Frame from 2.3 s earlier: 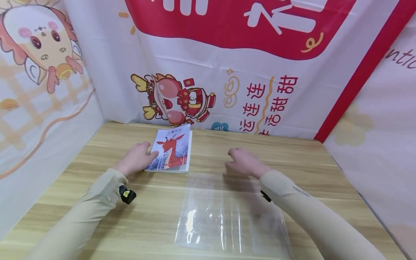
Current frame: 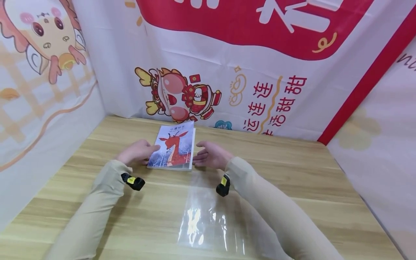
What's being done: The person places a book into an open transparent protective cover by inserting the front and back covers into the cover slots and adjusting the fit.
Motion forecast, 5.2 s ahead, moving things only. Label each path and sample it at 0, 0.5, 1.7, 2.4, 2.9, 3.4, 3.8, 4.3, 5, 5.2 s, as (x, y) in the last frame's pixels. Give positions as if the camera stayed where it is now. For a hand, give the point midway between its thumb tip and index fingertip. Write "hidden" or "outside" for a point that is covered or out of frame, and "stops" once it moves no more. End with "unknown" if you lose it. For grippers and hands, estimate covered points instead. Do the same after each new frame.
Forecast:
paperback book with red deer cover: (174, 147) (174, 147) (176, 146) (178, 143) (179, 146) (184, 150) (185, 151) (182, 155) (180, 152) (182, 150)
left hand: (153, 152) (155, 151) (157, 148) (160, 145) (161, 149) (166, 154) (166, 153) (163, 153) (161, 147) (162, 144)

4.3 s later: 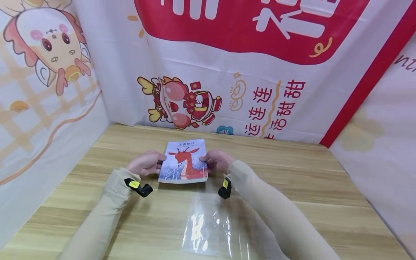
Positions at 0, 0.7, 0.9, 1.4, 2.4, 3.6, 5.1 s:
paperback book with red deer cover: (185, 160) (182, 157) (184, 156) (189, 155) (204, 154) (220, 165) (250, 185)
left hand: (166, 158) (163, 152) (164, 150) (169, 149) (182, 149) (198, 157) (226, 178)
right hand: (200, 159) (198, 158) (200, 157) (204, 156) (218, 156) (235, 166) (264, 178)

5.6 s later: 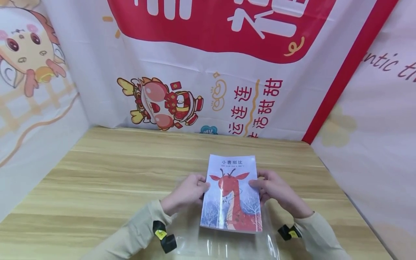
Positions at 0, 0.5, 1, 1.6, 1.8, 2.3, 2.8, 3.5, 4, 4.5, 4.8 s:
paperback book with red deer cover: (231, 191) (234, 196) (238, 201) (237, 210) (236, 211) (235, 212) (239, 211) (241, 215) stops
left hand: (208, 185) (209, 191) (213, 197) (213, 208) (212, 207) (210, 203) (211, 205) (210, 208) stops
right hand: (245, 180) (247, 182) (249, 189) (247, 197) (246, 197) (247, 199) (249, 199) (251, 202) stops

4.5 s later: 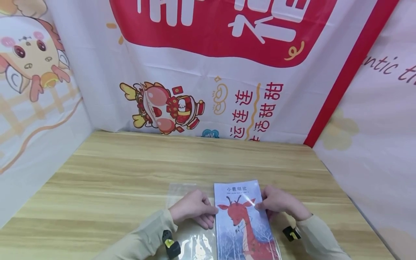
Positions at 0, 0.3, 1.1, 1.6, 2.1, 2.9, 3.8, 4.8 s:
right hand: (252, 206) (253, 208) (256, 208) (257, 207) (251, 196) (242, 194) (235, 192) (232, 189)

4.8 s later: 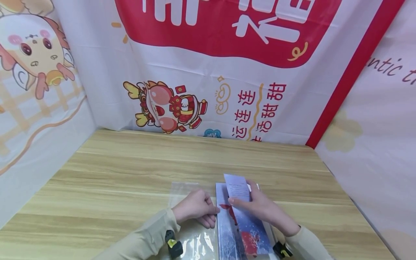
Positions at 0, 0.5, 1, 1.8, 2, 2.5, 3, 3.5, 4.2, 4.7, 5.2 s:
transparent plastic book cover: (222, 224) (222, 224) (222, 224) (222, 224) (222, 224) (222, 224) (222, 224) (222, 224) (213, 224) stops
left hand: (214, 212) (214, 216) (206, 211) (189, 212) (188, 213) stops

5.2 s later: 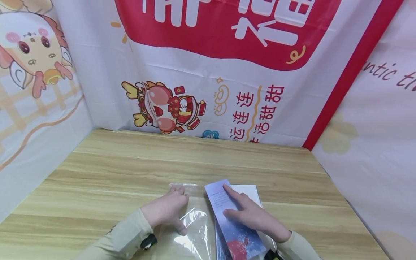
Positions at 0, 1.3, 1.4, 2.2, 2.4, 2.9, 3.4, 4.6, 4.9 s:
paperback book with red deer cover: (239, 220) (233, 221) (233, 221) (231, 221) stops
transparent plastic book cover: (211, 225) (199, 225) (199, 226) (197, 225) (195, 225) (192, 225) stops
right hand: (221, 197) (209, 200) (209, 200) (210, 205) (208, 204) stops

